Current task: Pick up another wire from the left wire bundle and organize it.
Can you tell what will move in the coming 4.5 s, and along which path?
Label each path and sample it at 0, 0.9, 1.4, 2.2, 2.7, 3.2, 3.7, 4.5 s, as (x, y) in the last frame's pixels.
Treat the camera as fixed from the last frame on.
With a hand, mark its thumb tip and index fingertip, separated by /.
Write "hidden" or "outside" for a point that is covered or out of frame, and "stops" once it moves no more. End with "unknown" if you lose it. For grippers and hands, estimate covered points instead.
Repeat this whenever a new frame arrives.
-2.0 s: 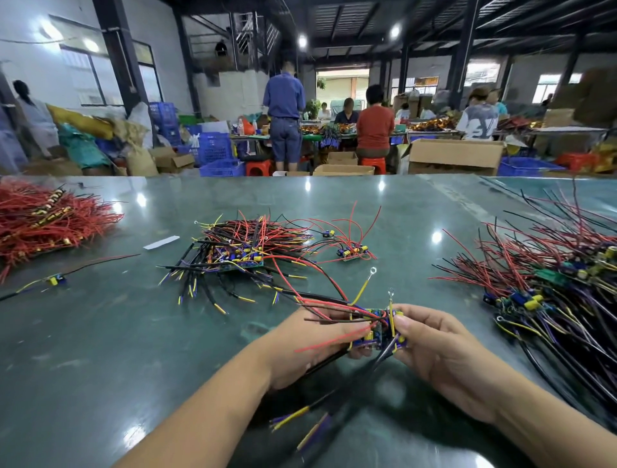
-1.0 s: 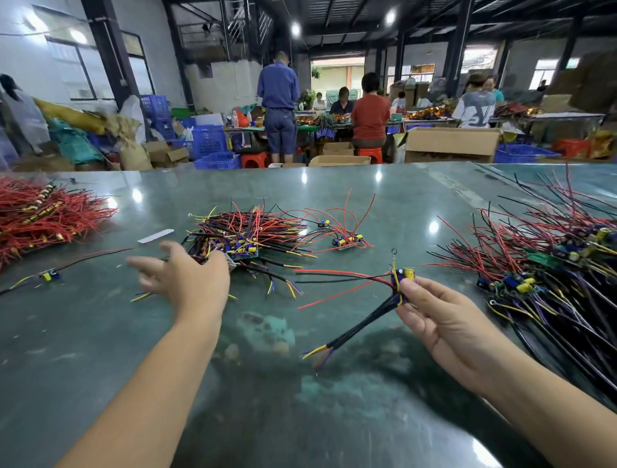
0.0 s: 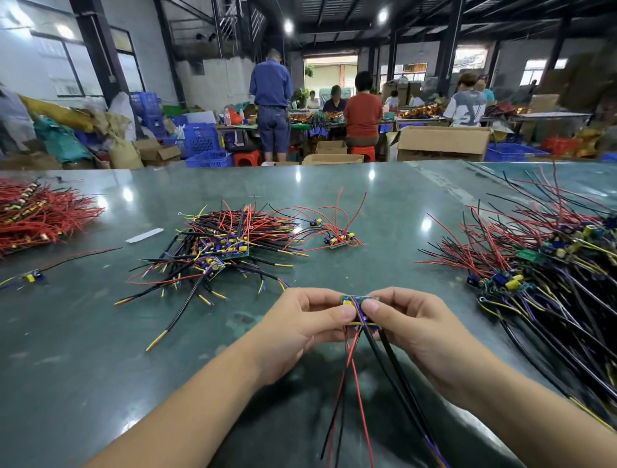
small circuit board with wires: (352, 310) (314, 228) (369, 303) (380, 303) (374, 296) (378, 295) (390, 280) (379, 281)
small circuit board with wires: (370, 312) (387, 316) stops
left hand: (356, 313)/(367, 307) (269, 253)/(261, 248) (366, 309)/(358, 305) (365, 323)/(368, 293) (346, 285)/(353, 263) (356, 294)/(351, 277) (355, 286)/(362, 286) (349, 285)/(350, 271)
right hand: (367, 309)/(352, 309) (390, 294)/(380, 286) (376, 286)/(357, 304) (388, 279)/(365, 291) (398, 271)/(375, 290) (378, 282)/(371, 288) (404, 271)/(382, 276) (393, 278)/(378, 284)

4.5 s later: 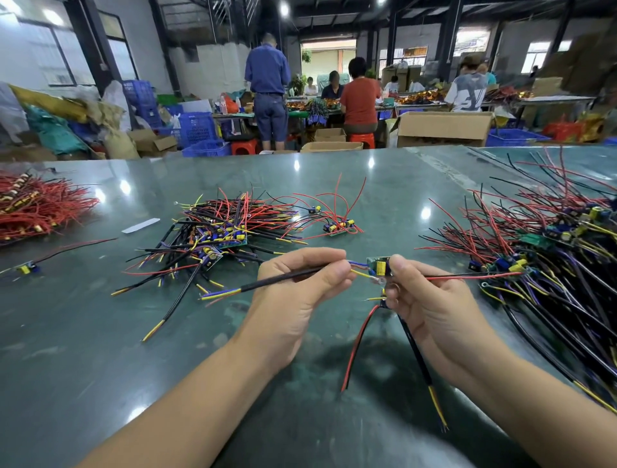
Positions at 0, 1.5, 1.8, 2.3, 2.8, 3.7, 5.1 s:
small circuit board with wires: (380, 267) (356, 274) (359, 272) (362, 265) (364, 263) (351, 252) (363, 262)
left hand: (349, 272)/(350, 257) (336, 267)/(360, 288) (338, 270)/(364, 287) (342, 273)/(367, 283) (358, 268)/(374, 279) (335, 263)/(354, 261) (353, 277)/(372, 283)
right hand: (394, 263)/(379, 270) (382, 278)/(385, 261) (386, 275)/(390, 257) (392, 271)/(383, 250) (397, 268)/(394, 250) (389, 270)/(381, 264) (388, 263)/(385, 264)

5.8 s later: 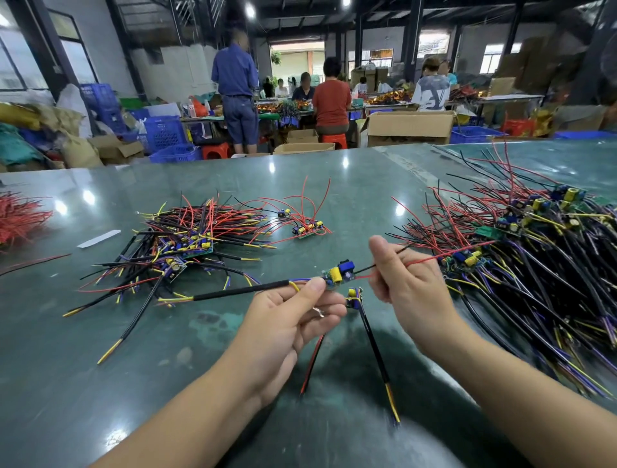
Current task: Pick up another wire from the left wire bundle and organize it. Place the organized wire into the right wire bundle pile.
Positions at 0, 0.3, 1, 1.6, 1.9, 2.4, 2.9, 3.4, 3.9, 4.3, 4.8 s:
small circuit board with wires: (339, 273) (339, 267) (367, 235) (453, 186) (473, 167) hidden hidden hidden hidden hidden hidden
small circuit board with wires: (355, 298) (355, 298) (355, 298) (355, 298) (355, 298) (355, 298) (348, 305) (330, 313) (313, 304) (325, 301) (321, 293)
left hand: (324, 284)/(342, 298) (318, 277)/(341, 287) (228, 248)/(262, 248) (366, 319)/(373, 280) (338, 295)/(352, 273) (309, 298)/(324, 287) (316, 315)/(318, 316) (337, 314)/(349, 305) (286, 257)/(293, 264) (306, 282)/(313, 270) (307, 273)/(309, 273)
right hand: (372, 237)/(381, 286) (418, 218)/(393, 269) (452, 211)/(410, 245) (420, 214)/(397, 212) (481, 198)/(473, 209) (436, 237)/(440, 235) (347, 304)/(333, 297) (335, 316)/(327, 300) (318, 313)/(313, 281) (331, 300)/(322, 274) (320, 299)/(315, 287)

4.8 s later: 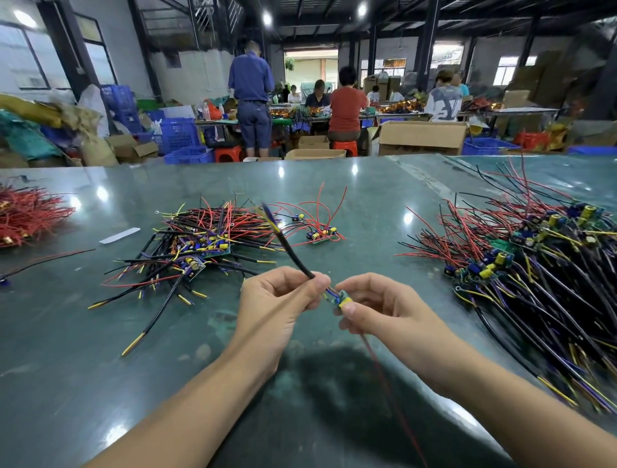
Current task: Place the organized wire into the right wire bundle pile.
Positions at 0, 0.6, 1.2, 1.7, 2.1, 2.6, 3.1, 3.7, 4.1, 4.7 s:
small circuit board with wires: (341, 300) (369, 306) (362, 314) (339, 301) (342, 310) (344, 317) (333, 301) (301, 285) (295, 277) (334, 274)
left hand: (329, 280)/(329, 280) (327, 274)/(334, 295) (350, 296)/(351, 307) (330, 288)/(337, 291) (332, 294)/(347, 302) (332, 306)/(349, 305) (321, 292)/(337, 291) (290, 281)/(304, 279) (283, 275)/(297, 272) (321, 276)/(335, 268)
right hand: (338, 306)/(333, 294) (346, 312)/(347, 285) (340, 321)/(343, 296) (351, 308)/(348, 317) (357, 328)/(358, 335) (360, 322)/(363, 332) (358, 297)/(374, 301) (395, 285)/(401, 297) (425, 247)/(429, 277) (392, 250)/(360, 271)

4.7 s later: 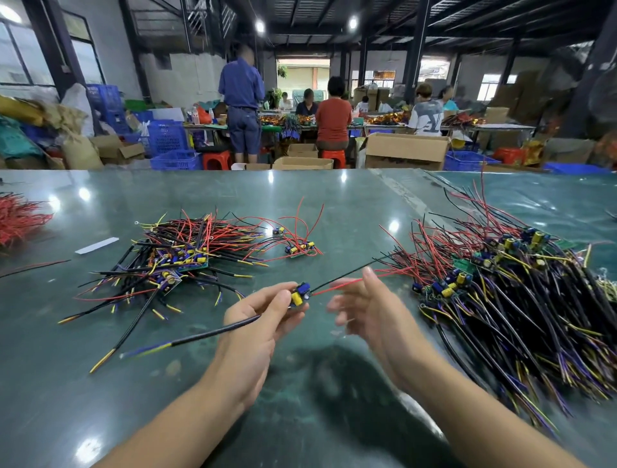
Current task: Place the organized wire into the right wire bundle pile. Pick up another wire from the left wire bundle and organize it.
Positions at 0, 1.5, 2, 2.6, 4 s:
small circuit board with wires: (168, 281) (208, 252) (322, 296) (315, 310) (333, 294)
small circuit board with wires: (161, 278) (199, 255) (310, 307) (298, 321) (222, 296)
left hand: (289, 294)/(303, 287) (186, 266)/(197, 248) (290, 306)/(293, 293) (295, 319)/(303, 313) (220, 298)/(233, 297)
right hand: (357, 270)/(327, 290) (332, 304)/(325, 295) (323, 303)/(325, 291) (311, 311)/(319, 299) (336, 294)/(333, 295)

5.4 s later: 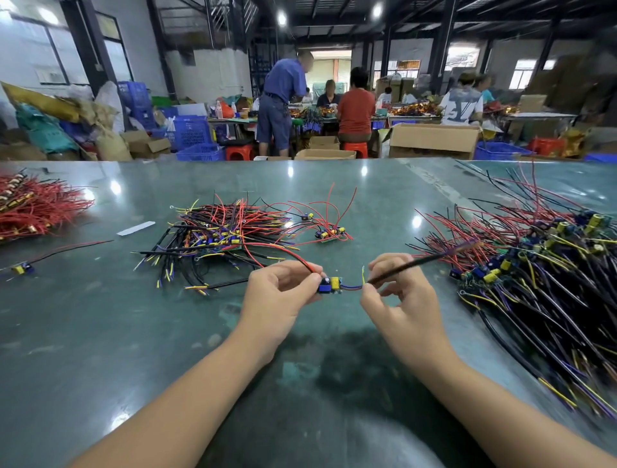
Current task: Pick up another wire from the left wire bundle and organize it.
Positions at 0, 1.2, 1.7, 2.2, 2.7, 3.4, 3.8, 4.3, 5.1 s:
small circuit board with wires: (330, 285) (348, 290) (362, 280) (342, 302) (327, 290) (321, 282) (314, 283) (319, 291) (315, 299)
left hand: (319, 276)/(324, 273) (314, 268)/(319, 275) (320, 266)/(333, 274) (278, 242)/(312, 265) (320, 276)/(327, 280) (320, 277)/(331, 274) (311, 275)/(320, 274) (319, 282)/(327, 284) (337, 305)/(341, 293)
right hand: (364, 287)/(368, 282) (342, 291)/(377, 303) (359, 282)/(391, 294) (338, 306)/(377, 315) (346, 284)/(371, 267) (365, 286)/(361, 274) (352, 294)/(351, 279) (342, 299)/(338, 291) (344, 298)/(338, 298)

